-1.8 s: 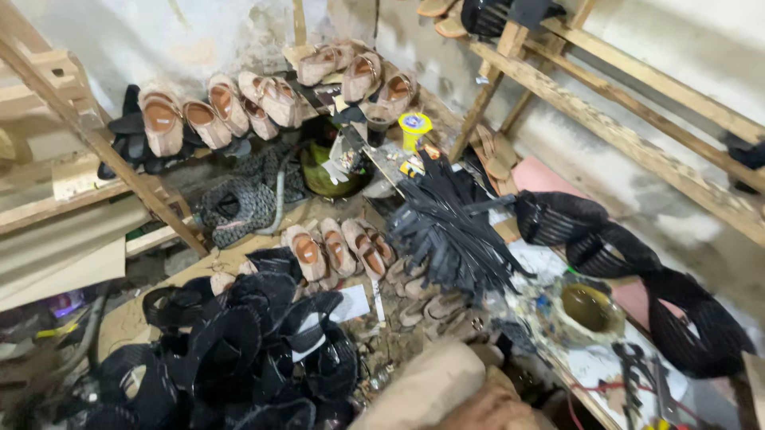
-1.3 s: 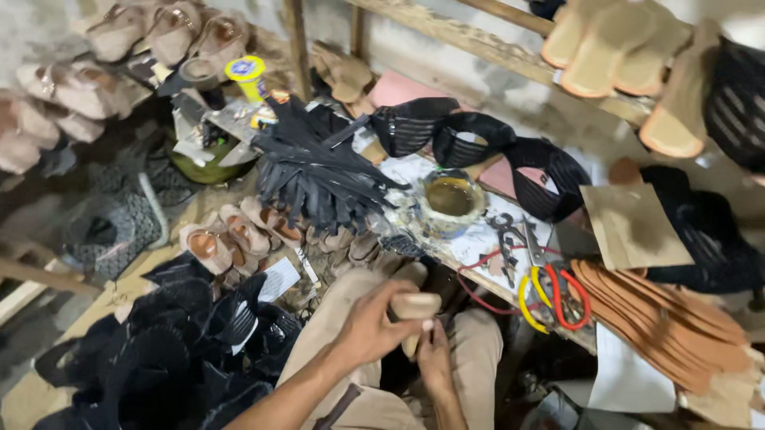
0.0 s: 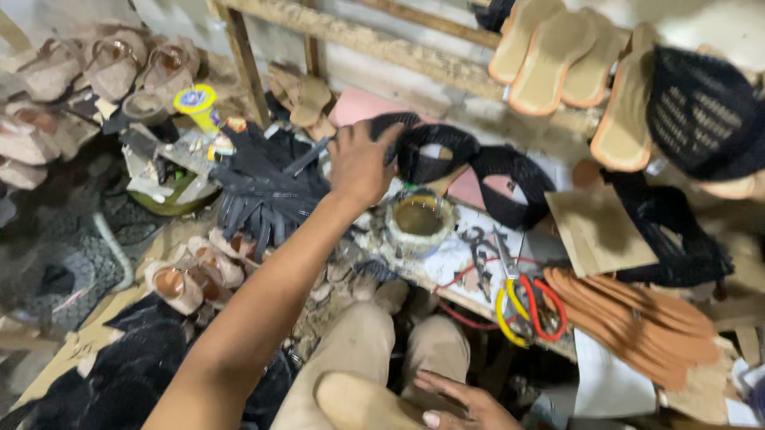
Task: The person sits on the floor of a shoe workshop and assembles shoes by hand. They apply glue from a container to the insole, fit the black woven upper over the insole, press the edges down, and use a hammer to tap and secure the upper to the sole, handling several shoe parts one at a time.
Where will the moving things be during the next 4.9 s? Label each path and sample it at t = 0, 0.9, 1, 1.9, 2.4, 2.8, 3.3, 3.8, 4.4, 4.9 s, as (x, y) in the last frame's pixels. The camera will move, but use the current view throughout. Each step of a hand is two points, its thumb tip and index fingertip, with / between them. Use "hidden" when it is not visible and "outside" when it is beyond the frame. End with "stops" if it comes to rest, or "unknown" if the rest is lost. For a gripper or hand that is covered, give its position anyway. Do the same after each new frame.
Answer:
wooden shoe last: (368, 404) (342, 364) (349, 366) (406, 389) (433, 335) (427, 363) (407, 362) (422, 349) stops
tan insole with orange edge: hidden (461, 158) (466, 160) (313, 280) (435, 325) (426, 355) (404, 353) (417, 363) stops
black woven upper, pointed fold: (385, 129) (385, 107) (382, 106) (378, 131) stops
black woven upper, small ring: (435, 153) (419, 131) (419, 131) (429, 151) stops
left hand: (394, 173)/(402, 127) (398, 146)/(397, 124) (396, 152)/(398, 127) (293, 248)/(343, 253) (411, 372)/(423, 309) (364, 367)/(378, 317) (351, 357)/(353, 309) (370, 339)/(370, 317) (360, 332)/(359, 318) (363, 334)/(363, 318)
right hand: (432, 413)/(422, 372) (443, 179)/(450, 169) (455, 170)/(463, 153) outside/(424, 391) (447, 399)/(482, 368) (407, 377)/(425, 328) (378, 372)/(389, 330) (477, 272)/(470, 259) (489, 211)/(494, 209) (486, 221)/(492, 224)

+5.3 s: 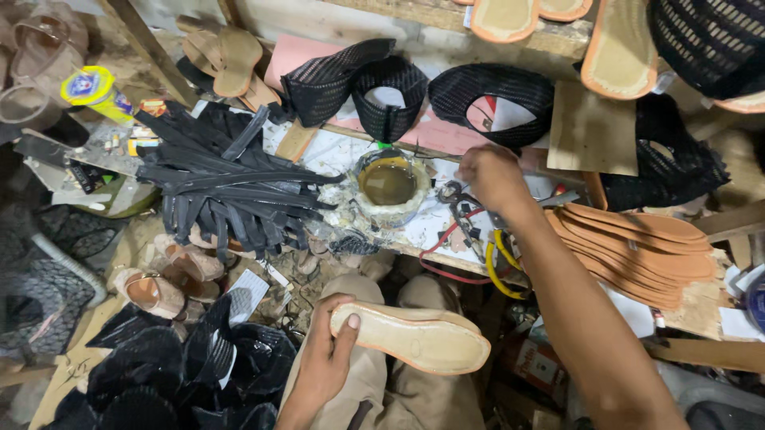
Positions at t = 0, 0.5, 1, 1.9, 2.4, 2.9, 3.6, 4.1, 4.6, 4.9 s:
wooden shoe last: (416, 315) (404, 339) (410, 356) (402, 349) (404, 354) (406, 355) (410, 357) (410, 363) (397, 356) (397, 353)
tan insole with orange edge: (410, 338) (403, 330) (410, 347) (402, 340) (405, 344) (409, 346) (412, 348) (412, 354) (398, 348) (398, 345)
hammer with black grip: (360, 417) (360, 417) (360, 417) (360, 417) (360, 417) (360, 417) (360, 417) outside (411, 367) (415, 352)
left hand: (351, 319)/(348, 300) (355, 318)/(347, 297) (361, 334)/(357, 311) (354, 328)/(348, 306) (390, 332)/(389, 322) (376, 343)/(373, 330) (385, 345)/(379, 337) (384, 340)/(379, 332) (375, 341)/(376, 330) (375, 337)/(372, 328)
right hand: (466, 173)/(466, 168) (436, 292)/(434, 289) (417, 333)/(420, 330) (388, 367)/(397, 322) (397, 370)/(433, 309) (464, 353)/(470, 331) (451, 362)/(476, 331) outside (417, 411)/(410, 389) (413, 390)/(419, 359)

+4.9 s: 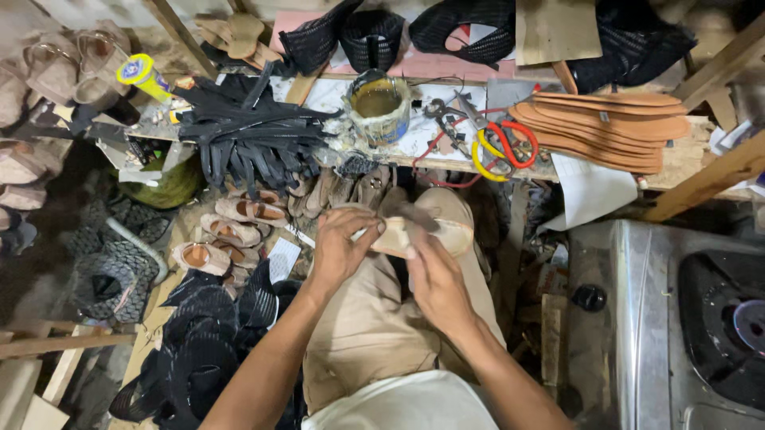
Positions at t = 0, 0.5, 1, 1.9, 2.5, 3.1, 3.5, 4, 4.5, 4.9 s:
hammer with black grip: (421, 248) (408, 245) (406, 242) (401, 245) (380, 363) (396, 370) stops
red and yellow scissors: (498, 141) (498, 141) (498, 141) (498, 141) (498, 141) (482, 135) (492, 148) (496, 142) stops
left hand: (380, 230)/(377, 224) (380, 230)/(376, 221) (385, 249)/(377, 217) (380, 249)/(373, 215) (422, 278)/(451, 220) (444, 265)/(461, 224) (435, 267)/(453, 225) (442, 261)/(458, 225) stops
right hand: (411, 253)/(414, 228) (407, 256)/(412, 226) (403, 254)/(409, 224) (402, 253)/(407, 225) (382, 386)/(367, 360) (476, 132)/(477, 117) (474, 118)/(472, 108) (449, 106)/(446, 96) (427, 127)/(423, 118) (427, 126)/(421, 111)

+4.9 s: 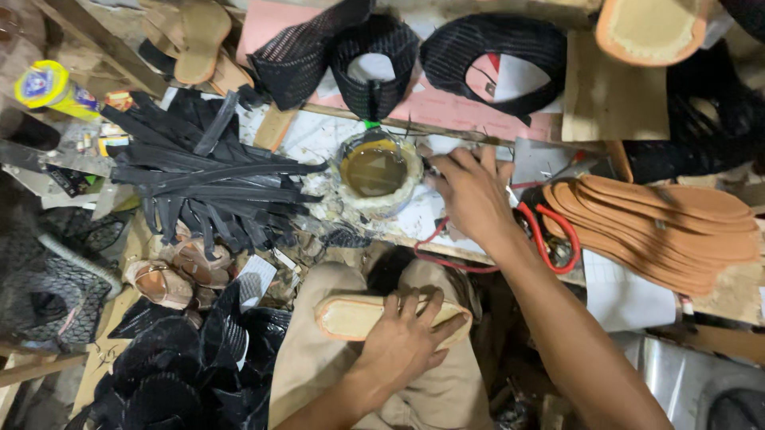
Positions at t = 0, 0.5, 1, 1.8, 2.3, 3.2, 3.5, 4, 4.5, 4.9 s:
left hand: (444, 354)/(468, 315) (443, 354)/(464, 314) (445, 352)/(465, 314) (441, 354)/(462, 314) (444, 354)/(464, 314) (441, 349)/(461, 310) (444, 349)/(465, 313) (446, 350)/(449, 293) (438, 356)/(441, 300) (437, 356)/(444, 301)
right hand: (437, 186)/(431, 165) (470, 139)/(467, 116) (555, 185)/(560, 179) (540, 162)/(539, 165) (541, 164)/(541, 170) (462, 168)/(460, 164) (473, 180)/(480, 177) (488, 228)/(484, 217) (456, 318)/(460, 317) (457, 328)/(453, 321)

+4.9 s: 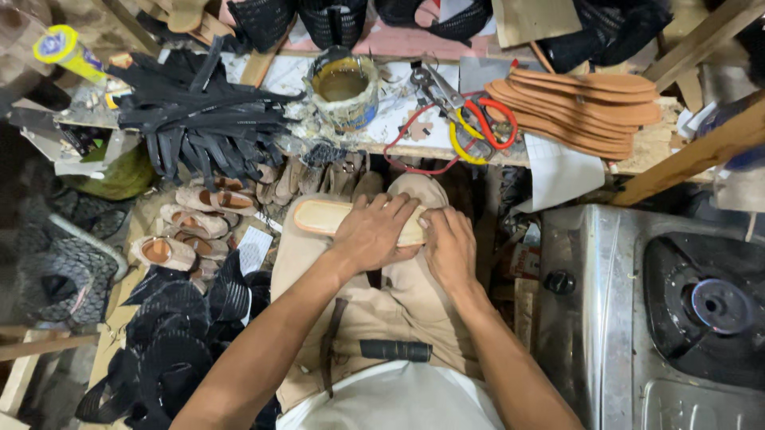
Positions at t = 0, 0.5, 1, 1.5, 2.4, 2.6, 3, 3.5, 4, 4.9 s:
wooden shoe last: (361, 225) (363, 230) (366, 229) (368, 224) (367, 225) (363, 224) (366, 222) (368, 200) (360, 200) (573, 259)
tan insole with orange edge: (361, 219) (366, 227) (372, 226) (373, 221) (371, 222) (367, 221) (369, 219) (380, 190) hidden hidden
hammer with black grip: (368, 349) (368, 349) (363, 352) (491, 252) (467, 249) (453, 250) (449, 239) (347, 362) (367, 354) (367, 354)
left hand: (414, 251)/(414, 201) (414, 253)/(416, 205) (421, 252)/(421, 206) (420, 252)/(422, 204) (419, 249)/(419, 201) (420, 251)/(420, 202) (420, 247)/(419, 197) (389, 216)/(390, 163) (308, 168)/(365, 161) (493, 200)/(495, 166)
right hand: (430, 226)/(425, 218) (438, 233)/(440, 216) (368, 362)/(354, 345) (485, 263)/(509, 228) (466, 263)/(480, 234) (452, 262)/(463, 231) (453, 258)/(462, 228) (368, 372)/(356, 348) (413, 257)/(396, 227) (542, 327)/(553, 275)

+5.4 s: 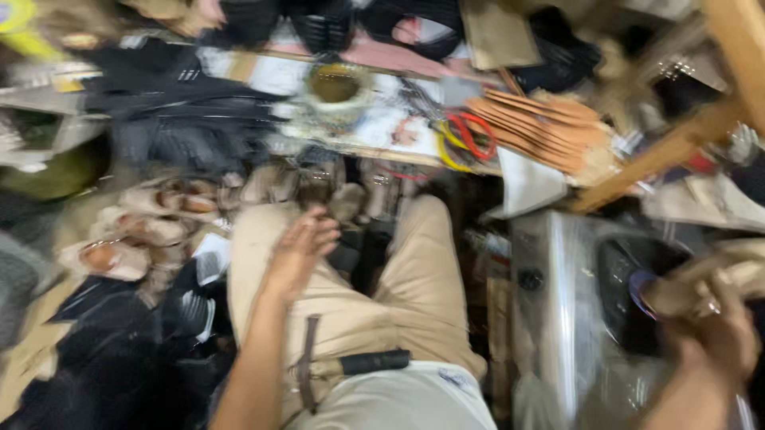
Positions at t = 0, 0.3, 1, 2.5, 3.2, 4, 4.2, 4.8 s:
wooden shoe last: (708, 277) (667, 270) (546, 251) (359, 254) (353, 255) stops
tan insole with orange edge: hidden hidden (549, 233) (350, 232) hidden hidden hidden hidden
black woven upper, oval loop: (412, 26) (412, 26) (412, 26) (412, 26) outside (428, 63) (439, 10) (439, 10)
black woven upper, crumpled: (562, 54) (562, 54) (562, 54) (562, 54) (562, 54) (562, 54) (562, 54) (581, 41)
left hand: (311, 221)/(321, 211) (315, 224)/(323, 215) (399, 275)/(386, 213) (294, 249)/(292, 222) (204, 264)/(210, 257) (338, 56)/(335, 38) (369, 49)/(370, 33) (509, 122)/(510, 109)
right hand: (731, 281)/(725, 276) (681, 260)/(680, 259) (545, 268)/(533, 237) (419, 186)/(419, 172) outside (496, 60)/(488, 55) (477, 26)/outside (611, 51)/(611, 52)

